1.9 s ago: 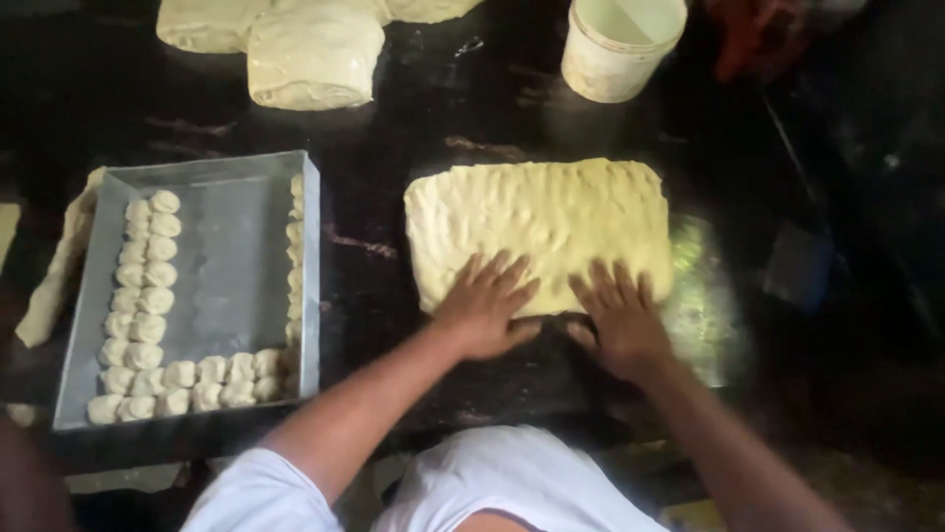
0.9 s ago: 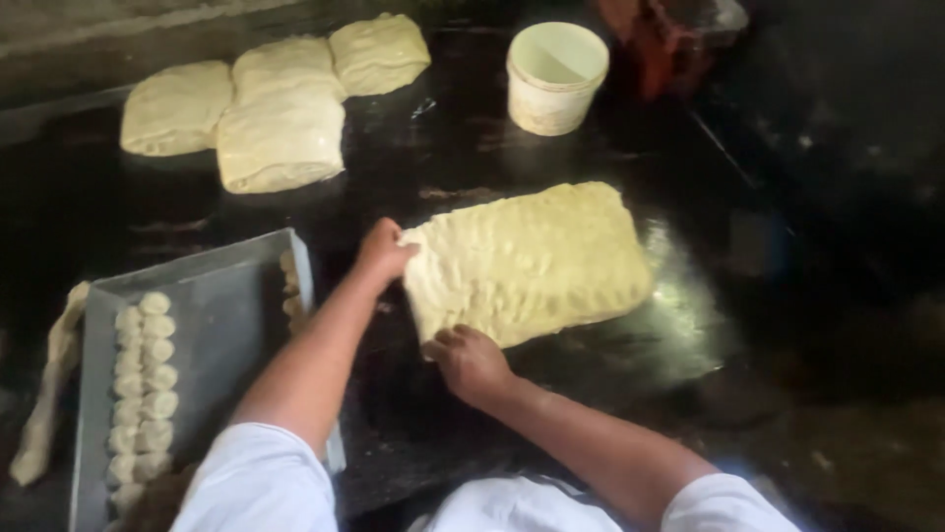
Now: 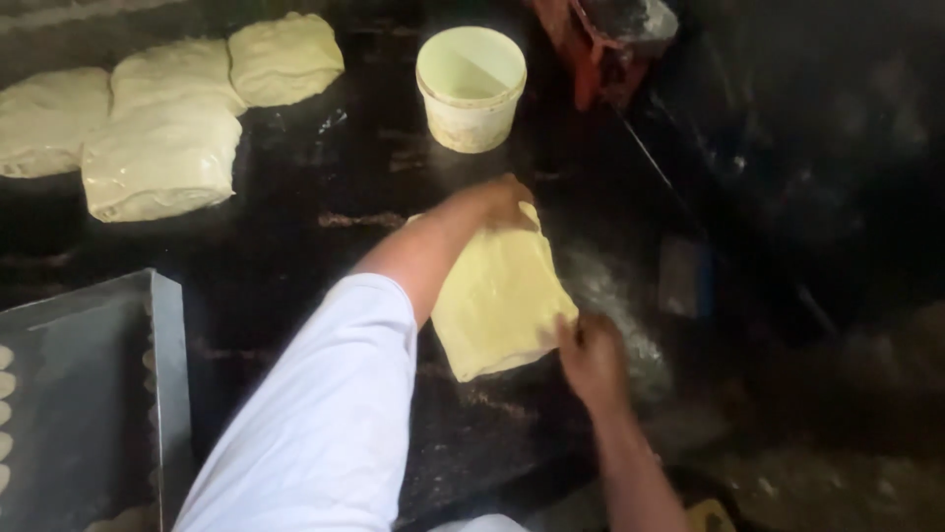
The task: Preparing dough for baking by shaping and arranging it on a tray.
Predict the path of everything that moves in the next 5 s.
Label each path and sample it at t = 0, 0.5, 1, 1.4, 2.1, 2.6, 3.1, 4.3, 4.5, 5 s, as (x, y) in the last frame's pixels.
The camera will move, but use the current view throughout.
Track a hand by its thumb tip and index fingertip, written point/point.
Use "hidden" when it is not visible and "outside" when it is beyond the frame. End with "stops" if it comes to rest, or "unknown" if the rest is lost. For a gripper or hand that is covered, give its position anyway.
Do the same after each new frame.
flattened yellow dough slab: (495, 293) (497, 320) (415, 247) (389, 340) (389, 330) (381, 316) (417, 348) (399, 318) (411, 305) (385, 326)
left hand: (534, 233)/(536, 212) (442, 233)/(433, 205) (305, 214)/(264, 212) (340, 409)/(329, 387) (398, 359)/(363, 307) (382, 335)/(344, 280) (342, 314)/(329, 296) (343, 353)/(308, 330) (300, 327)/(288, 308) (328, 306)/(308, 270)
right hand: (565, 323)/(574, 336) (571, 342)/(583, 314) (545, 201)/(550, 177) (518, 368)/(497, 345) (398, 371)/(380, 316) (377, 331)/(363, 276) (437, 287)/(456, 275) (444, 315)/(474, 261) (464, 290)/(473, 259) (415, 285)/(407, 234)

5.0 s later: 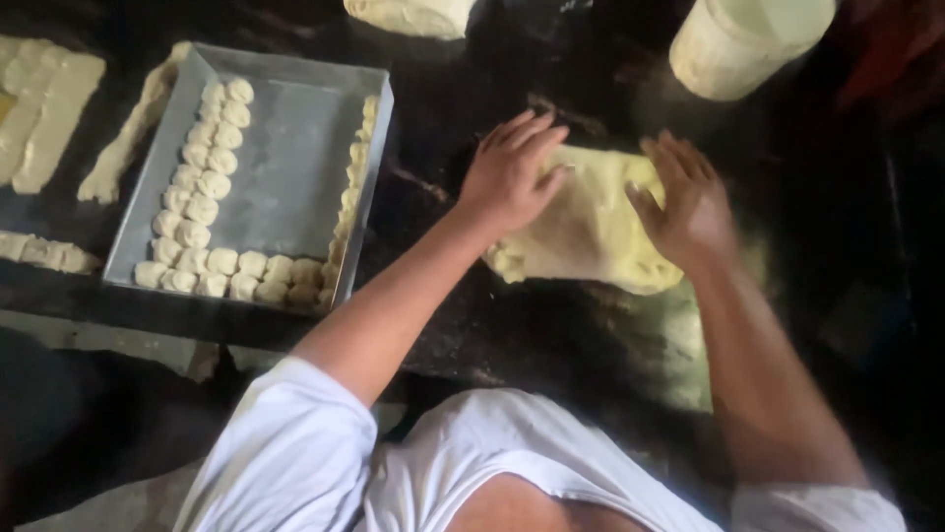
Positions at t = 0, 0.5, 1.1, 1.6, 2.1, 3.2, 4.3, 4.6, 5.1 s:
flattened yellow dough slab: (586, 216) (576, 215) (589, 211) (594, 202) (588, 219) (567, 226) (574, 200) (572, 201) (582, 203)
left hand: (561, 172)/(555, 134) (516, 222)/(519, 177) (500, 222)/(520, 217) (526, 291)/(522, 238) (475, 220)/(467, 198) (547, 205)/(541, 166) (616, 274)/(619, 249) (566, 287)/(567, 257) (529, 257)/(517, 239)
right hand: (630, 193)/(649, 143) (609, 229)/(622, 184) (589, 268)/(593, 228) (531, 295)/(531, 246) (513, 205)/(519, 155) (570, 221)/(585, 171) (620, 262)/(623, 216) (584, 293)/(582, 256) (551, 225)/(555, 212)

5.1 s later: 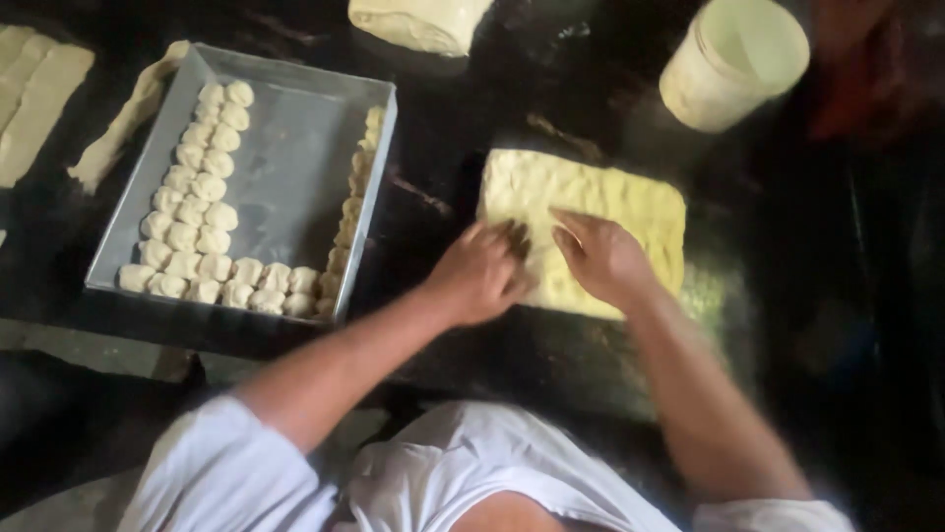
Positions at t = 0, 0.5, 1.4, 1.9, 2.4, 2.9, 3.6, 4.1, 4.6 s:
flattened yellow dough slab: (583, 231) (584, 236) (576, 241) (556, 271) (561, 248) (580, 236) (590, 234) (583, 230) (569, 227)
left hand: (529, 282)/(516, 262) (500, 293)/(494, 264) (552, 192)/(547, 160) (565, 188)/(556, 159) (529, 207)/(528, 159) (538, 247)/(540, 198) (493, 259)/(526, 242) (503, 312)/(510, 260) (485, 311)/(466, 260)
right hand: (552, 251)/(555, 237) (536, 150)/(533, 105) (538, 207)/(539, 177) (568, 206)/(572, 187) (599, 239)/(624, 190) (618, 272)/(631, 233) (613, 304)/(610, 264) (610, 313)/(611, 278) (517, 251)/(516, 213)

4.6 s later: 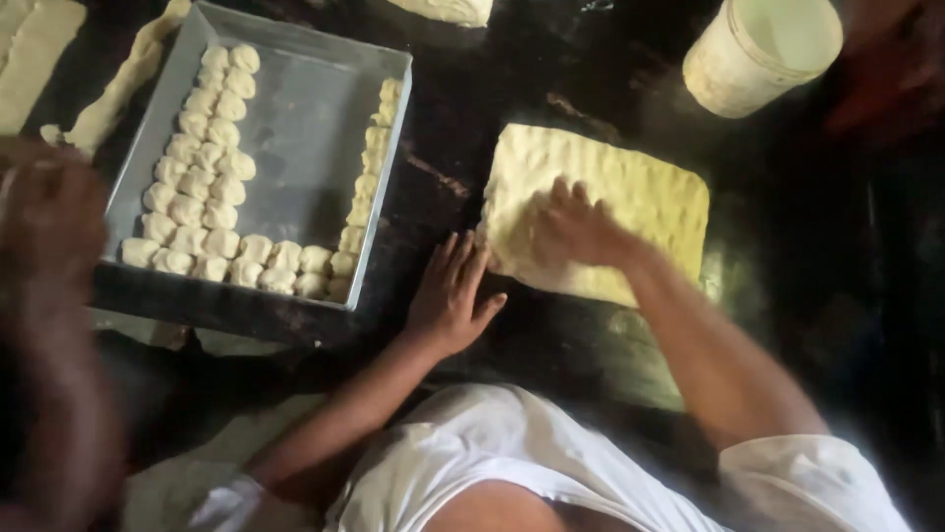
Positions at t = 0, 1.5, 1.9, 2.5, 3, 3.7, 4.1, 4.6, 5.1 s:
flattened yellow dough slab: (596, 214) (634, 217) (640, 207) (664, 216) (599, 217) (598, 209) (600, 204) (596, 191) (606, 198)
left hand: (505, 299)/(488, 245) (546, 304)/(524, 234) (558, 299)/(531, 234) (562, 297)/(538, 230) (505, 298)/(479, 238) (509, 286)/(486, 241) (505, 283)/(484, 244) (511, 272)/(487, 232) (495, 302)/(479, 263)

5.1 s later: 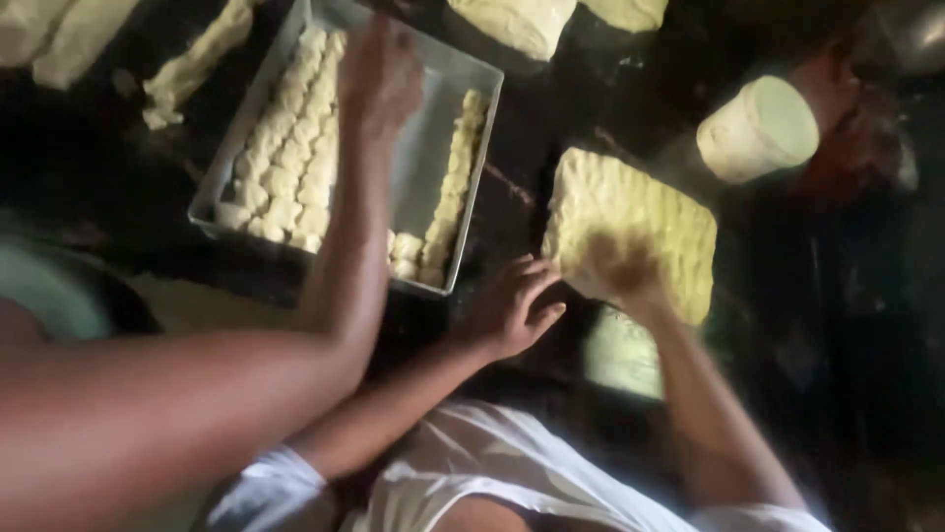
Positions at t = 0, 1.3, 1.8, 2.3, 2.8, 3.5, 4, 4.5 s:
blue-handled metal dough scraper: hidden (820, 366) (820, 366) hidden hidden (611, 268) (583, 187) (571, 147)
left hand: (561, 310)/(555, 273) (525, 333)/(523, 294) (476, 345)/(480, 322) (436, 393)/(433, 373) (326, 438)/(308, 418) (152, 108)/(134, 129) (154, 111)/(158, 120) outside
right hand: (633, 260)/(621, 249) (568, 284)/(582, 248) (655, 285)/(676, 266) (799, 340)/(836, 330) (759, 327)/(782, 317) (624, 280)/(628, 277) (590, 199)/(624, 163) (580, 143)/(583, 107)

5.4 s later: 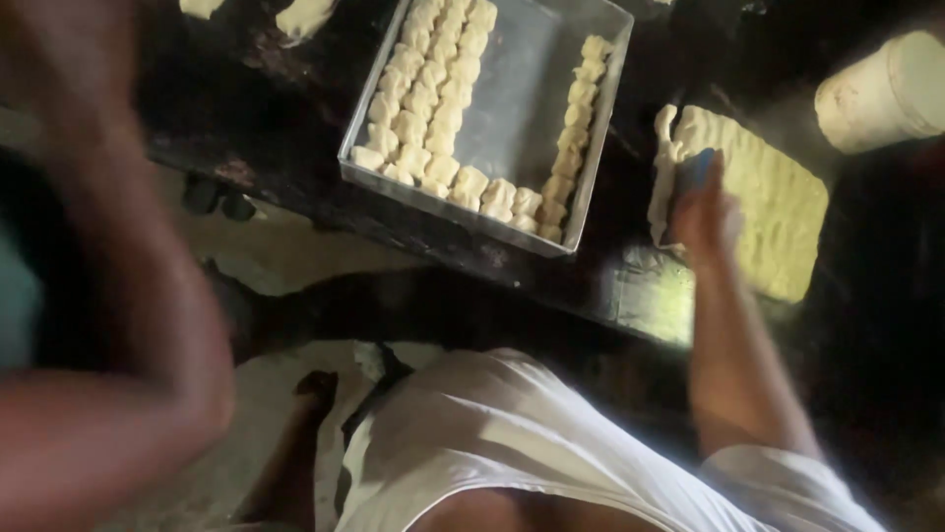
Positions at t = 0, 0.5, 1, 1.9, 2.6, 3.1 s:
blue-handled metal dough scraper: (691, 189) (688, 201) (767, 182) (737, 197) (764, 250) (855, 154)
left hand: (80, 77)/(76, 37) (219, 82)/(198, 48) (506, 8)/outside unknown
right hand: (692, 191)/(718, 152) (707, 185)/(676, 214) (771, 200)/(814, 146) (751, 197)/(754, 168) (771, 246)/(797, 217) (828, 176)/(894, 121)

